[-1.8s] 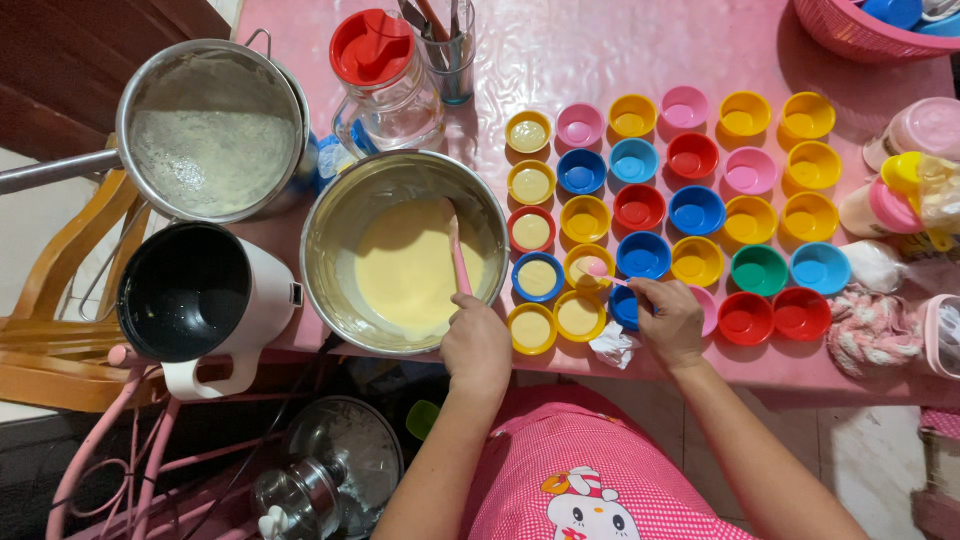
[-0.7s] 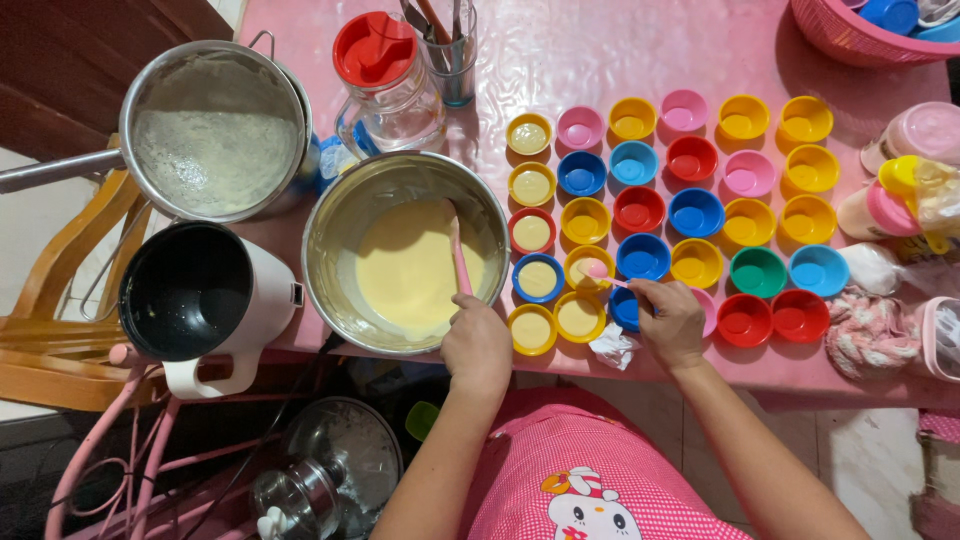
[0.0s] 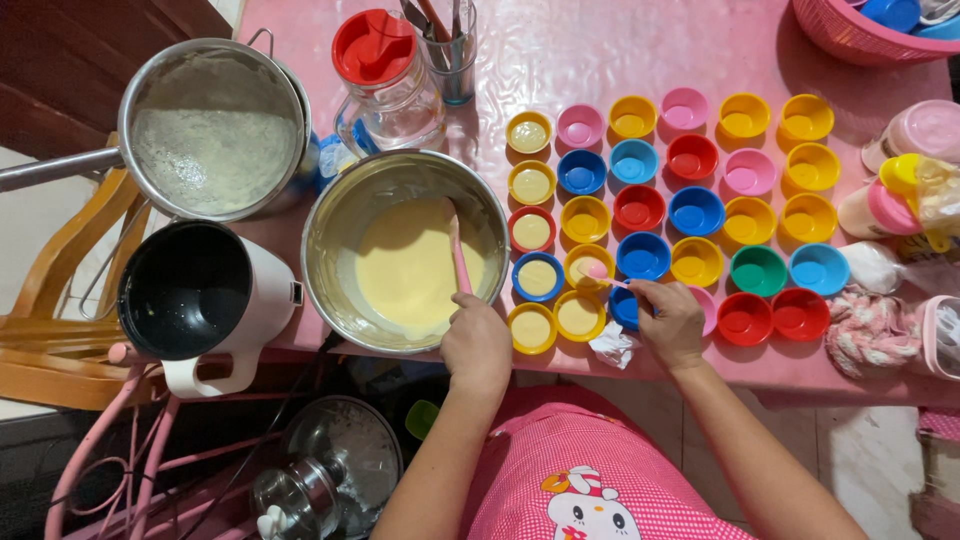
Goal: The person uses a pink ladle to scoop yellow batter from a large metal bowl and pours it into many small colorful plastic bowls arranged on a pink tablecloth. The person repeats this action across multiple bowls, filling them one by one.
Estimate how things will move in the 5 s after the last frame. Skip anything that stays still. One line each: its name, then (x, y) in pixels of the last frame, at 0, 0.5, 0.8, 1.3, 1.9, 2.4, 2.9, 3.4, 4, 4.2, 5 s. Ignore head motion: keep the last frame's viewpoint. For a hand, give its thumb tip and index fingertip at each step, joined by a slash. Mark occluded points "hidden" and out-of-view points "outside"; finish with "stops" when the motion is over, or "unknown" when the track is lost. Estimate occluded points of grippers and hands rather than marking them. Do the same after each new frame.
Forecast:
small pink measuring ladle: (606, 278) (609, 275) (611, 276) (624, 266) (599, 264) (452, 272) (431, 285) (420, 308) (449, 244) (463, 226) (480, 203)
pink spatula: (458, 256) (458, 255) (458, 256) (456, 256) (443, 271) (398, 284) (380, 288) (371, 285) (395, 276) (420, 274) (450, 289)
left hand: (473, 319)/(456, 297) (474, 318)/(457, 296) (474, 318)/(455, 296) (470, 321)/(454, 298) (446, 329)/(441, 333) (406, 352)/(400, 343) (390, 353)/(381, 346) (381, 347)/(371, 342) (404, 350)/(400, 349) (429, 353)/(417, 343) (457, 376)/(434, 354)
right hand: (639, 289)/(629, 289) (641, 287)/(631, 286) (642, 285)/(632, 285) (649, 290)/(651, 274) (622, 289)/(625, 281) (482, 265)/(469, 254) (445, 267)/(442, 271) (435, 292)/(434, 290) (481, 236)/(471, 234) (499, 222)/(491, 219) (509, 209)/(504, 204)

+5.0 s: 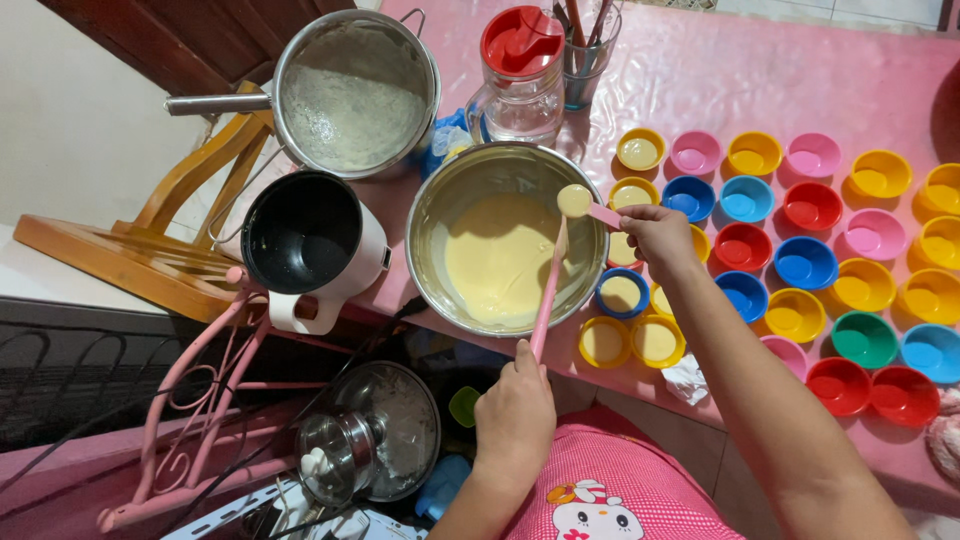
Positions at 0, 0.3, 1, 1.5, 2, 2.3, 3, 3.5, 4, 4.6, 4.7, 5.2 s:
small pink measuring ladle: (591, 208) (588, 207) (590, 232) (684, 249) (759, 288) (735, 291) (713, 301) stops
pink spatula: (552, 283) (556, 288) (542, 253) (554, 244) (566, 248) stops
left hand: (544, 368)/(522, 342) (549, 366)/(529, 340) (539, 328)/(522, 310) (556, 307)/(540, 282) (573, 307)/(554, 282) stops
right hand: (619, 220)/(614, 214) (617, 218)/(612, 211) (624, 241)/(621, 232) (719, 270)/(718, 257) (795, 312)/(795, 299) (764, 310)/(766, 299) (744, 329)/(744, 310) (748, 330)/(749, 311) (750, 330)/(748, 316) (752, 329)/(744, 318) (751, 330)/(743, 321) (747, 331)/(736, 326)

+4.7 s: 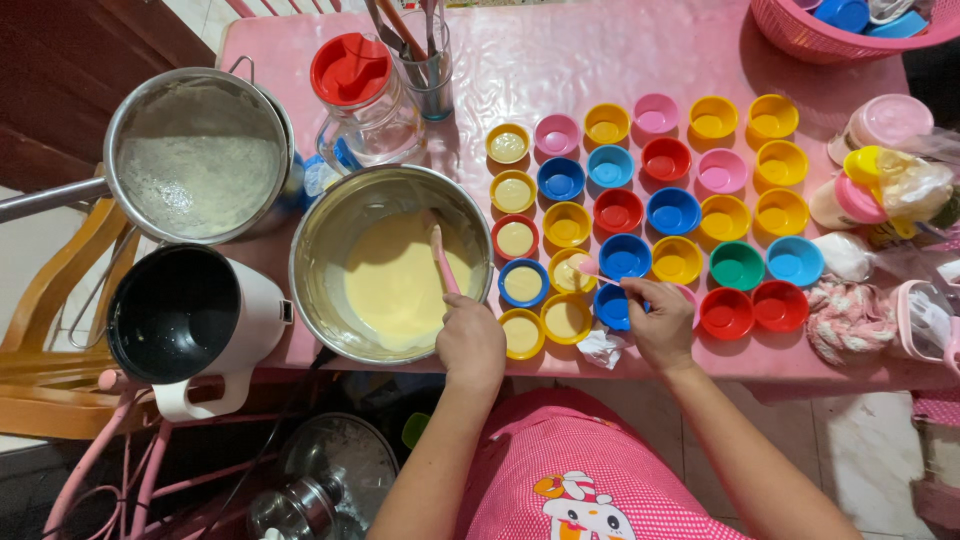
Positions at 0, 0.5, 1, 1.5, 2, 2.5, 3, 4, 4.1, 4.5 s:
right hand: (630, 291)/(620, 285) (627, 293)/(616, 292) (623, 303)/(611, 302) (623, 313)/(605, 303) stops

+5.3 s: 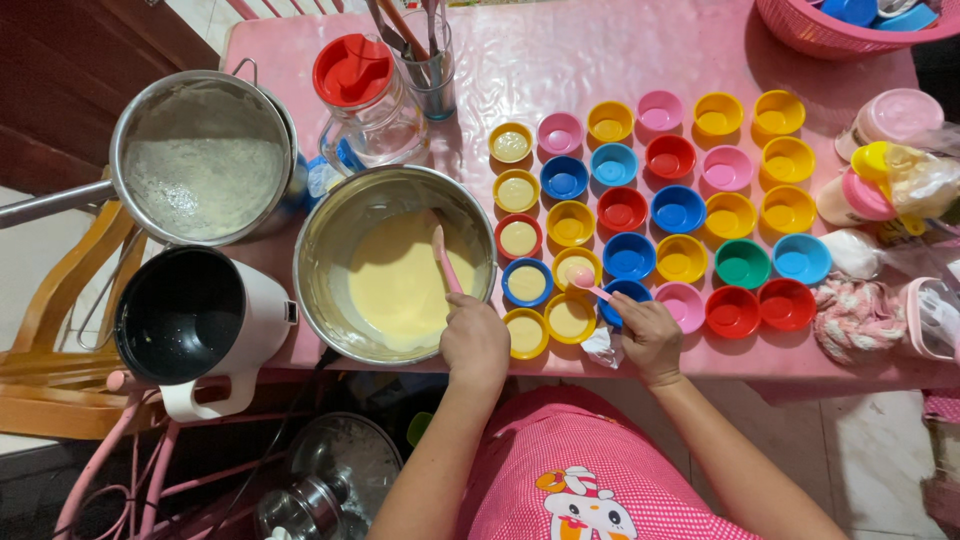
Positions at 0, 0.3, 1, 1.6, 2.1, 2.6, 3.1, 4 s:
small pink measuring ladle: (594, 288) (594, 286) (593, 265) (444, 281) (415, 310) (406, 298) (463, 230) (451, 203)
pink spatula: (446, 261) (447, 261) (429, 265) (390, 293) (356, 298) (345, 301) (413, 277) (440, 292)
left hand: (472, 317)/(448, 296) (473, 315)/(448, 295) (459, 323)/(431, 310) (398, 353)/(385, 346) (360, 357)/(353, 347) (355, 360)/(345, 351) (419, 356)/(405, 334) (454, 377)/(429, 355)
right hand: (627, 313)/(605, 299) (629, 307)/(614, 296) (609, 298)/(607, 289) (466, 274)/(460, 279) (428, 291)/(421, 296) (429, 282)/(426, 277) (500, 228)/(488, 223) (481, 209)/(473, 203)

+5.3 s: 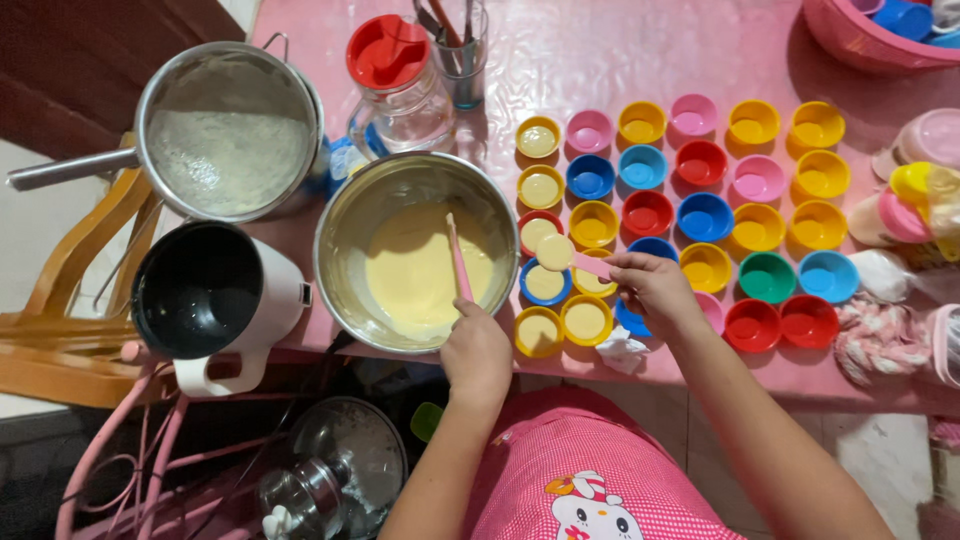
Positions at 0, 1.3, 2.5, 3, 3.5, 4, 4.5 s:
small pink measuring ladle: (574, 260) (629, 255) (610, 224) stops
pink spatula: (459, 260) (463, 255) (462, 251) (458, 252) (473, 243) (488, 233) (478, 232)
left hand: (471, 326)/(455, 302) (479, 321)/(460, 297) (487, 313)/(462, 287) (488, 312)/(462, 287) (537, 283)/(483, 267) (558, 261)/(510, 255) (547, 270)/(502, 257)
right hand: (610, 271)/(605, 260) (659, 269)/(656, 259) (637, 247)/(635, 228) (635, 250)/(629, 232) (638, 248)/(625, 237) stops

